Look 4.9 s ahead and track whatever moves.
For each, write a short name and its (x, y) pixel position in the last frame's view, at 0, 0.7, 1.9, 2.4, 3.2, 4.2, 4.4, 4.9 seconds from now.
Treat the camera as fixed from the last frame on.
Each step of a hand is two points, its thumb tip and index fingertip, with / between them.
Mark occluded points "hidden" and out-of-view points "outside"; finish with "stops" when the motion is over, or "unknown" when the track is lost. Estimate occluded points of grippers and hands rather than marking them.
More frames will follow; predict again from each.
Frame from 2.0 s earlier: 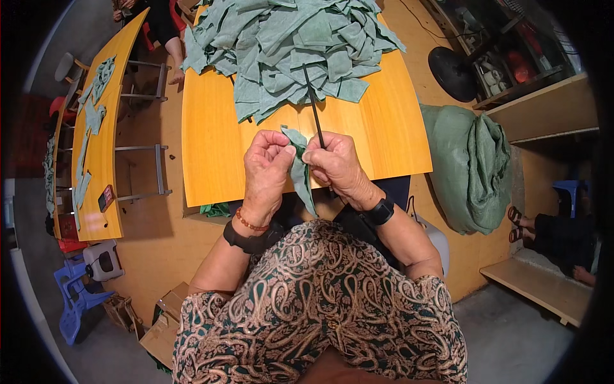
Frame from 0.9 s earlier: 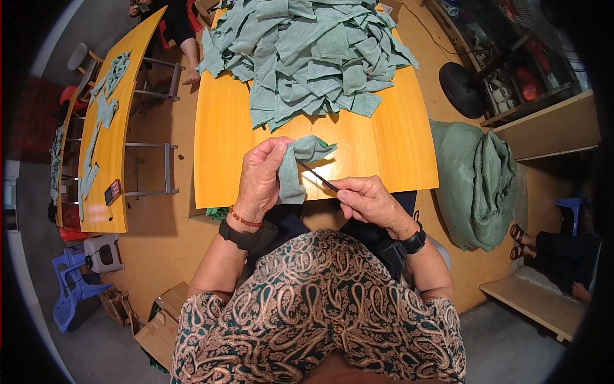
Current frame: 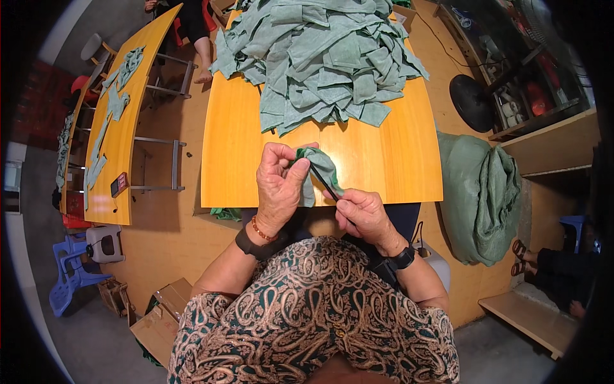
green sewn fabric piece: (316, 168) (313, 155) (292, 171) (298, 174) (298, 173) (307, 176) (290, 167) (300, 173)
thin black stick: (324, 183) (322, 180) (356, 177) (322, 187) (315, 191) (324, 191) (317, 182) (321, 190)
left hand: (306, 158)/(294, 152) (299, 152)/(292, 154) (282, 152)/(275, 144) (289, 154)/(289, 145) (284, 152)/(284, 147) (290, 158)/(293, 157) (275, 146)/(277, 142) (289, 155)/(289, 151)
right hand: (340, 201)/(327, 195) (338, 202)/(329, 196) (371, 205)/(357, 197) (341, 207)/(330, 203) (332, 209)/(317, 206) (335, 201)/(320, 200) (341, 204)/(325, 203) (333, 201)/(319, 199)

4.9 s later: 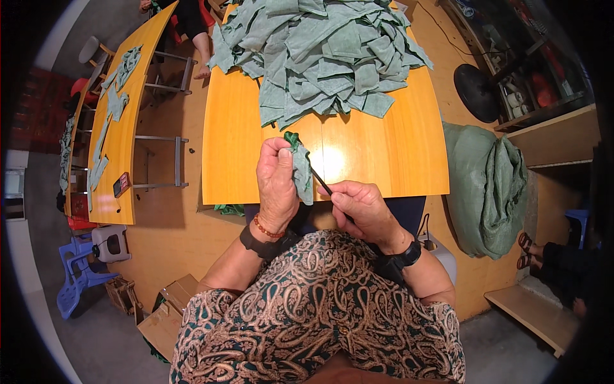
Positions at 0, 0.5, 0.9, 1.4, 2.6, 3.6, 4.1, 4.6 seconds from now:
green sewn fabric piece: (301, 168) (292, 155) (299, 162) (303, 161) (307, 156) (314, 171) (325, 163) (322, 165)
thin black stick: (323, 184) (331, 177) (325, 186) (322, 178) (325, 176) (332, 182) (344, 186) (349, 189)
left hand: (290, 149)/(290, 145) (279, 140)/(282, 137) (288, 146)/(292, 143) (297, 156)/(297, 150) (316, 172)/(314, 170) (308, 163)/(312, 165) (320, 179)/(320, 183) (305, 152)/(316, 147)
right hand: (337, 196)/(322, 193) (353, 200)/(336, 200) (344, 202)/(330, 202) (334, 189)/(322, 191) (337, 183)/(326, 190) (345, 194)/(332, 190) (353, 192)/(338, 190) (356, 197)/(343, 195)

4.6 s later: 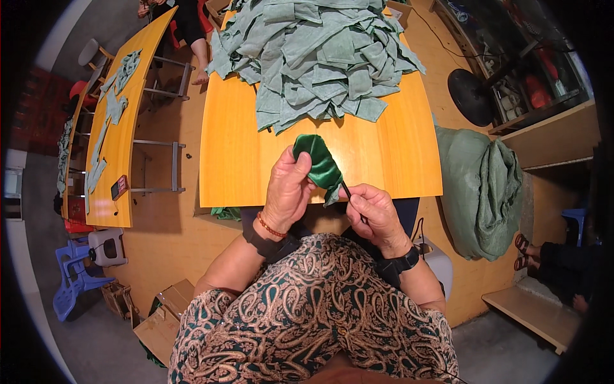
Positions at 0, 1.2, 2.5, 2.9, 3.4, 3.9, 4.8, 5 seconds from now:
left hand: (304, 154)/(315, 150) (313, 167)/(310, 158) (304, 159)/(307, 145) (308, 158)/(312, 150) (303, 156)/(306, 153) (294, 157)/(302, 164) (317, 164)/(317, 162) (299, 139)/(305, 139)

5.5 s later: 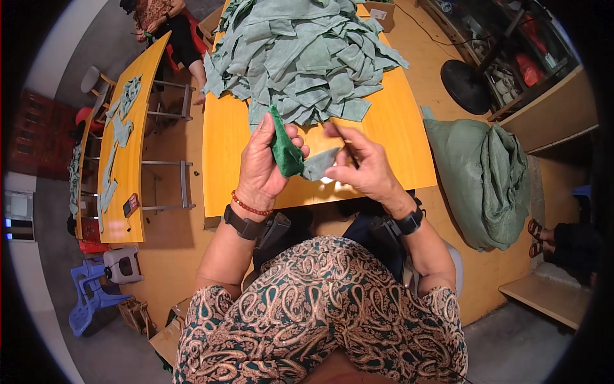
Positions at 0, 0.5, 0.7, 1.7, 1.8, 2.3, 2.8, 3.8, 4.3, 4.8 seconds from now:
green sewn fabric piece: (294, 158) (327, 155) (344, 155) (343, 154) (342, 154) (313, 194) (332, 197) (347, 199) (343, 202) (338, 206)
thin black stick: (347, 148) (364, 118) (355, 122) (373, 114) (369, 121) (342, 203) (362, 140) (372, 136) (361, 140) (352, 139)
left hand: (262, 116)/(275, 122) (291, 131)/(308, 129) (339, 165)/(334, 156) (337, 171)/(339, 166) (343, 175)/(345, 168) (331, 176)/(323, 163) (329, 170)/(323, 166) (344, 178)/(337, 174) (338, 181)/(333, 179) (337, 179)/(331, 178)
right hand: (330, 164)/(329, 144) (371, 150)/(376, 144) (375, 152)/(380, 141) (355, 155)/(355, 153) (353, 157)/(351, 155) (350, 201)/(341, 194) (343, 185)/(341, 166) (351, 180)/(353, 176) (349, 186)/(348, 181) (342, 188)/(344, 184)

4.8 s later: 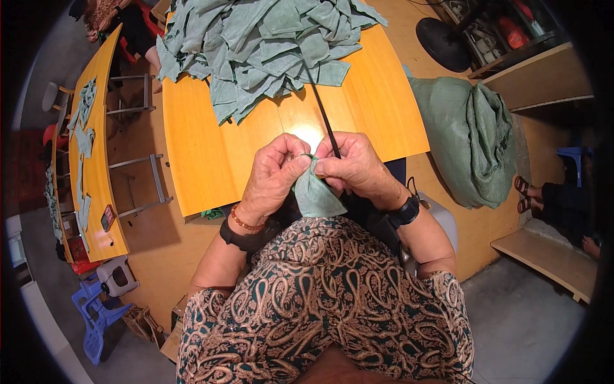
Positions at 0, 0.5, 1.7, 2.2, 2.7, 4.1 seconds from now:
green sewn fabric piece: (315, 188) (314, 177) (302, 165) (288, 155) (299, 162) (286, 149)
thin black stick: (322, 109) (316, 112) (333, 190) (327, 180) (333, 184) (326, 181)
left hand: (310, 158)/(303, 157) (306, 161)/(300, 162) (284, 147)/(278, 146) (271, 138)/(265, 138) (281, 146)/(275, 145) (272, 139)/(269, 138)
right hand: (317, 167)/(318, 162) (311, 159)/(319, 156) (340, 197)/(324, 178) (346, 195)/(325, 175) (348, 193)/(329, 176) (345, 196)/(326, 181)

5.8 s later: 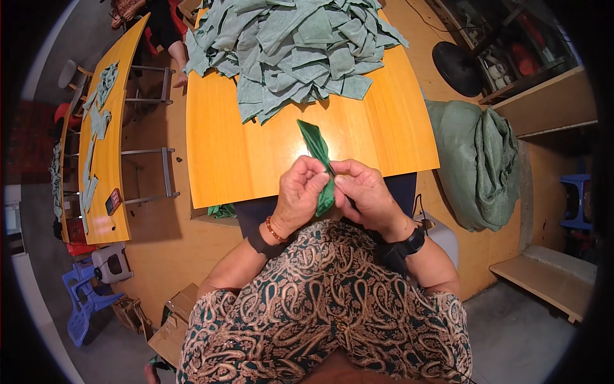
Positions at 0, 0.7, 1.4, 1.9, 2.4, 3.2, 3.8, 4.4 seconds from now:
green sewn fabric piece: (320, 163) (313, 164) (317, 160) (313, 167) (310, 167) (315, 163) (313, 168) (310, 177)
thin black stick: (332, 172) (334, 183) (344, 180) (342, 186) (341, 192) (346, 188) (348, 190) (341, 194)
left hand: (328, 178)/(325, 177) (293, 144)/(304, 136) (309, 163)/(303, 164) (287, 142)/(300, 148) (296, 144)/(300, 147) (287, 143)/(295, 147) (293, 157)/(303, 153) (303, 172)/(309, 169)
right hand: (342, 182)/(329, 173) (346, 189)/(335, 194) (353, 185)/(342, 188) (352, 190)/(341, 195) (353, 195)/(342, 201) (357, 188)/(345, 198) (357, 189)/(347, 200) (352, 191)/(343, 204)

